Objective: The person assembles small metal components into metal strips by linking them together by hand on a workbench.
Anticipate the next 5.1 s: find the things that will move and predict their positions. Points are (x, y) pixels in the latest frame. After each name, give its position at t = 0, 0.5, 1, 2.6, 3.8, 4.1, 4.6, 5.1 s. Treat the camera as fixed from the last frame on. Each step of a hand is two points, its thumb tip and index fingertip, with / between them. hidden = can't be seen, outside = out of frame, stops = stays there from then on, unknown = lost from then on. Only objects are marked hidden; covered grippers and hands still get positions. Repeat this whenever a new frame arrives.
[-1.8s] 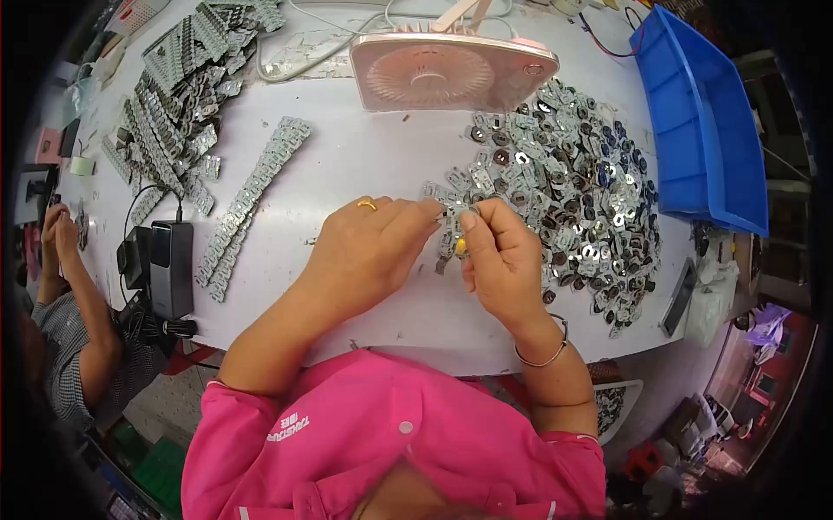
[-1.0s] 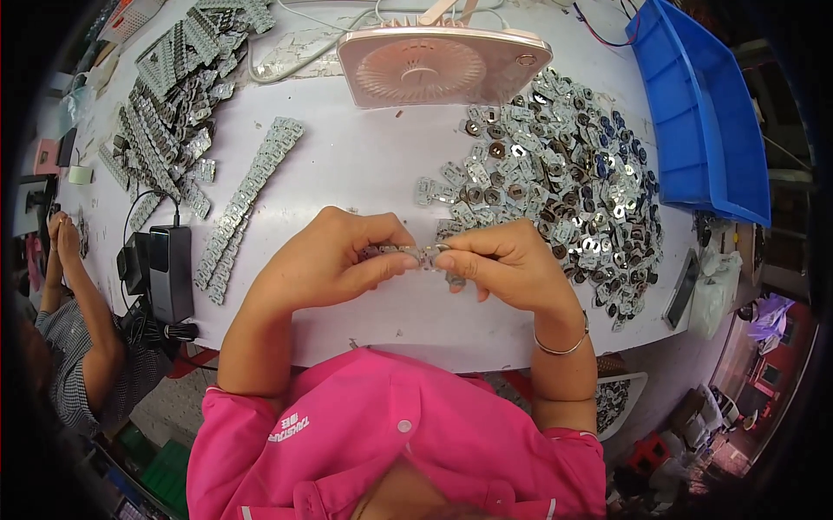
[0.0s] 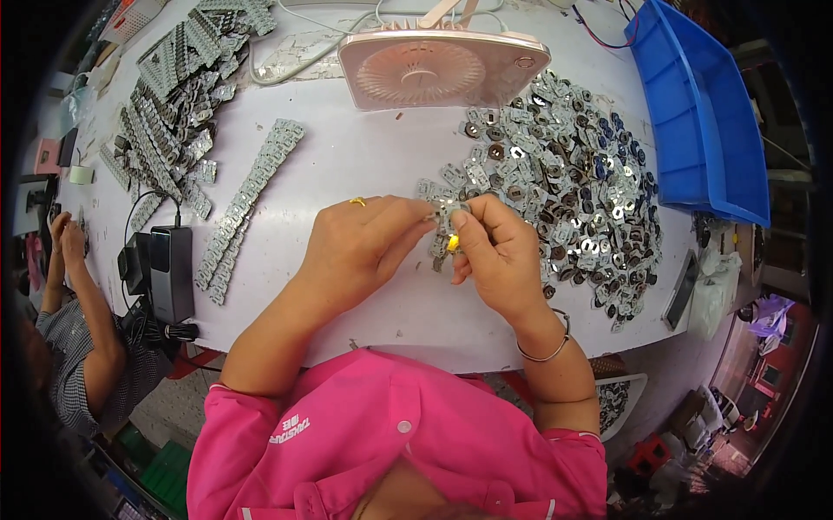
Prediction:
short grey metal strip: (435, 217) (404, 233) (415, 226) (407, 218) (423, 242) (405, 218) (437, 215) (405, 212)
left hand: (422, 226)/(420, 213) (401, 236)/(407, 215) (421, 247)/(418, 234) (424, 226)/(431, 205) (417, 243)/(416, 229) (420, 227)/(423, 202) (420, 222)/(432, 206) (418, 219)/(428, 199)
right hand: (454, 218)/(453, 231) (457, 236)/(452, 227) (452, 223)/(446, 242) (469, 205)/(467, 221) (442, 242)/(440, 261) (469, 206)/(457, 225) (461, 210)/(457, 230) (455, 227)/(449, 216)

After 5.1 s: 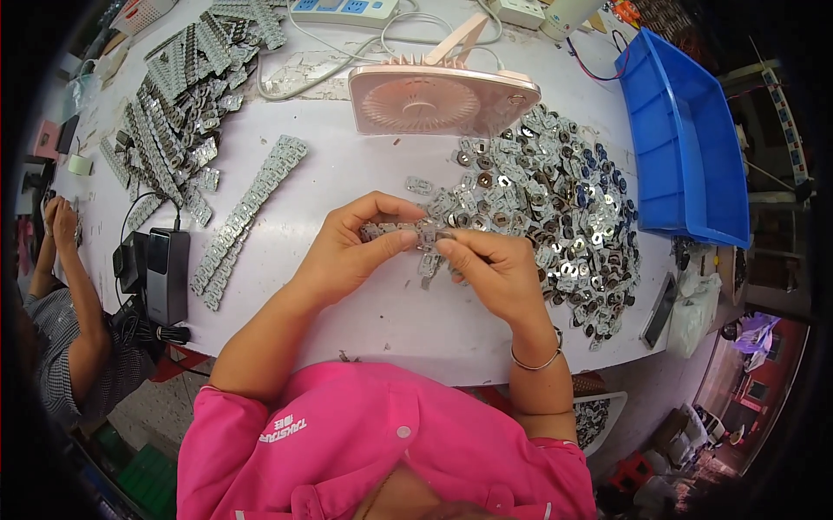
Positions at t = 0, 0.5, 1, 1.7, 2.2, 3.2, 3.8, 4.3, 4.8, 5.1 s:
short grey metal strip: (397, 233) (404, 243) (413, 236) (409, 234) (412, 249) (414, 237) (422, 244) (430, 233) stops
left hand: (410, 239)/(420, 221) (409, 256)/(411, 239) (418, 248)/(426, 230) (415, 235)/(424, 216) (415, 261)/(425, 245) (419, 236)/(426, 215) (413, 243)/(409, 229) (414, 243)/(421, 225) (410, 238)/(424, 225) (410, 237)/(423, 226)
right hand: (444, 248)/(438, 238) (436, 257)/(431, 259) (447, 237)/(447, 254) (458, 240)/(454, 233) (450, 248)/(439, 264) (471, 228)/(471, 232) (446, 251)/(440, 254) (446, 238)/(440, 253) stops

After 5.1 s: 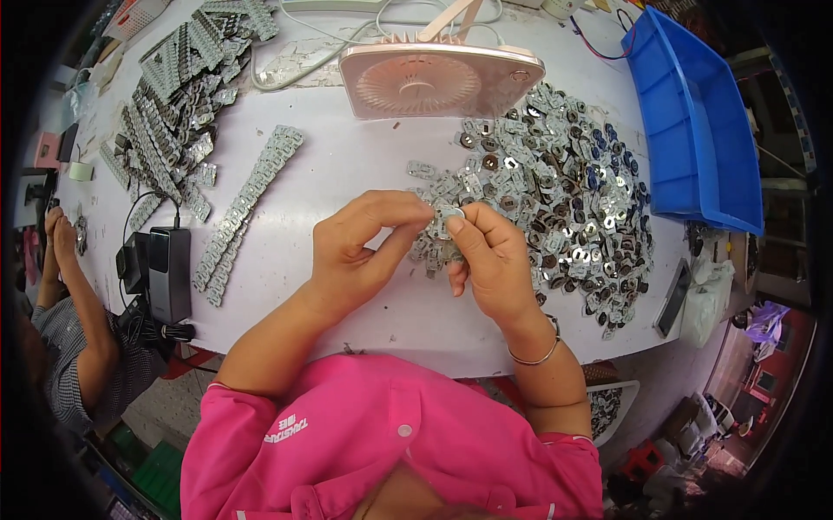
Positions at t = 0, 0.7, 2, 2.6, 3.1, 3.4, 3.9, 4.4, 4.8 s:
short grey metal strip: (439, 218) (433, 231) (435, 205) (443, 220) (444, 234) (453, 236) hidden hidden hidden
long grey metal strip: (243, 203) (243, 203) (243, 203) (243, 203) (243, 203) (243, 203) (270, 167) (365, 240) (375, 251)
left hand: (412, 224)/(425, 212) (420, 235)/(427, 218) (418, 220)/(426, 198) (430, 233)/(436, 208) (429, 247)/(433, 223) (434, 250)/(437, 227) (284, 179)/(272, 146) (401, 256)/(420, 207) (399, 272)/(411, 248)
right hand: (452, 218)/(447, 239) (449, 241)/(438, 229) (460, 210)/(448, 228) (462, 211)/(451, 232) (463, 232)/(447, 244) (469, 232)/(465, 241) (482, 216)/(481, 218) (471, 221)/(457, 225) (442, 250)/(447, 254)

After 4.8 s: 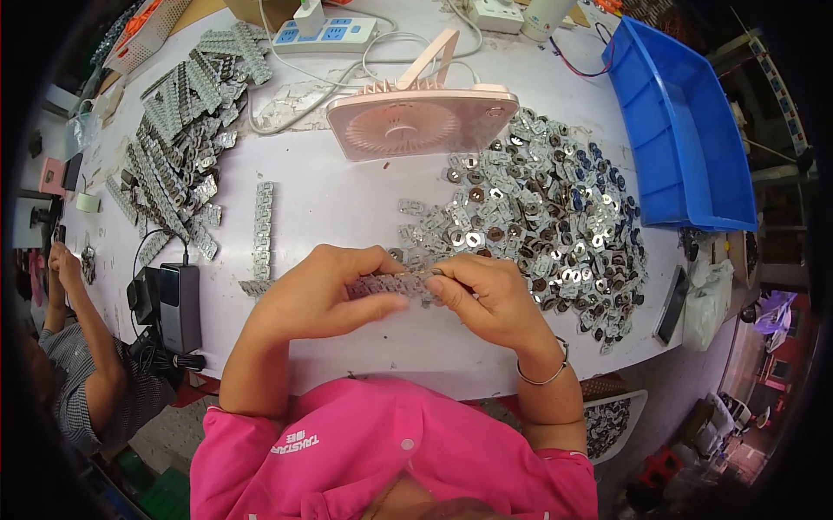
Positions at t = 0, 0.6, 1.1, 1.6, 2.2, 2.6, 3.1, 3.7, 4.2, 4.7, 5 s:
long grey metal strip: (371, 285) (289, 281) (289, 274) (352, 276) (342, 281) (288, 286) (294, 281) (285, 282) (293, 282) (293, 286) (280, 291)
long grey metal strip: (263, 234) (263, 234) (263, 234) (263, 234) (263, 234) (314, 237) (310, 244) (310, 244) (364, 235) stops
left hand: (395, 304)/(405, 280) (404, 267)/(404, 256) (391, 265)/(402, 247) (389, 276)/(387, 276) (400, 285)/(392, 287) (408, 277)/(410, 263) (401, 270)/(414, 252) (389, 297)/(386, 294) (403, 274)/(411, 260) (399, 271)/(411, 251) (392, 271)/(400, 250)
right hand: (433, 281)/(439, 284) (441, 259)/(444, 273) (460, 239)/(467, 241) (441, 270)/(440, 270) (424, 286)/(429, 283) (436, 264)/(437, 278) (441, 254)/(440, 269) (425, 295)/(421, 293) (439, 262)/(441, 274) (441, 255)/(440, 268) (450, 260)/(450, 252)

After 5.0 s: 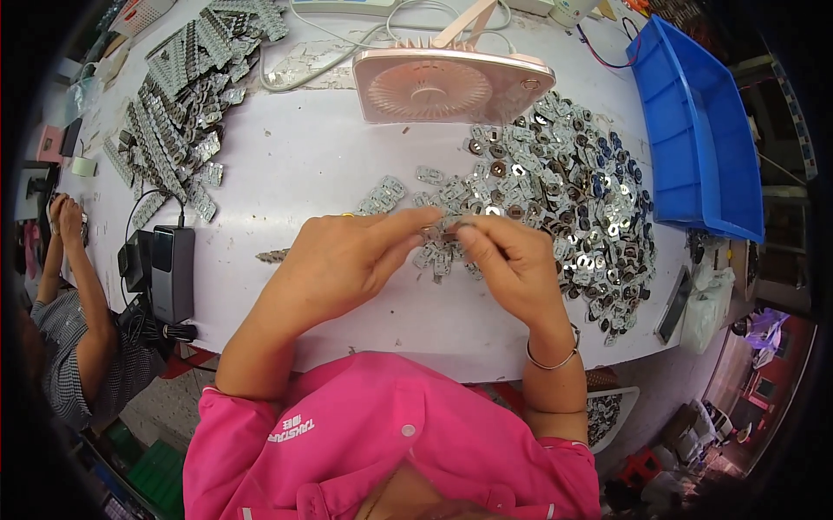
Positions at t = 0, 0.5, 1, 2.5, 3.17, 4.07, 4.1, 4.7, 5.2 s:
long grey metal strip: (284, 256) (392, 271) (301, 255) (394, 250) (307, 245) (401, 239) (402, 240) (416, 240) (438, 224)
left hand: (406, 241)/(416, 220) (419, 288)/(410, 288) (421, 245)/(427, 232) (423, 260)/(410, 260) (425, 237)/(424, 225) (411, 250)/(406, 235) (409, 254)/(399, 240) (421, 252)/(422, 247) (425, 234)/(427, 224)
right hand: (469, 234)/(468, 225) (446, 267)/(438, 283) (459, 233)/(464, 246) (463, 247)/(460, 241) (452, 237)/(455, 242) (457, 244)/(455, 232) (453, 251)/(450, 239) (454, 239)/(442, 254) (460, 226)/(460, 240)

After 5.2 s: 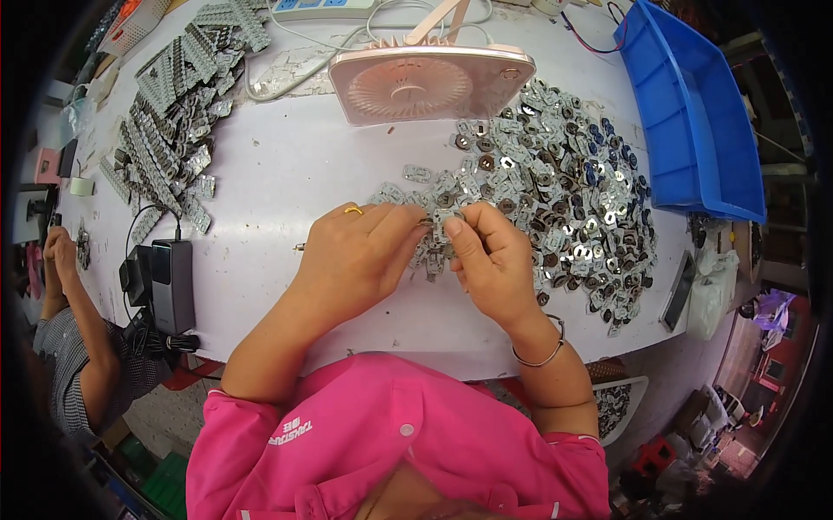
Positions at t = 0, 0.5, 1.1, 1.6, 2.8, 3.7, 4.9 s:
long grey metal strip: (427, 222) (433, 220) (428, 227) (402, 246) (425, 234) (430, 231) (387, 238)
left hand: (415, 233)/(415, 223) (413, 237)/(420, 222) (417, 240)/(436, 205) (413, 259)/(394, 262) (399, 238)/(417, 212) (420, 240)/(418, 226) (399, 252)/(407, 225)
right hand: (449, 223)/(450, 237) (454, 219)/(452, 234) (471, 215)/(476, 209) (454, 242)/(456, 241) (476, 205)/(479, 198) (454, 224)/(454, 230) (453, 240)/(448, 234)

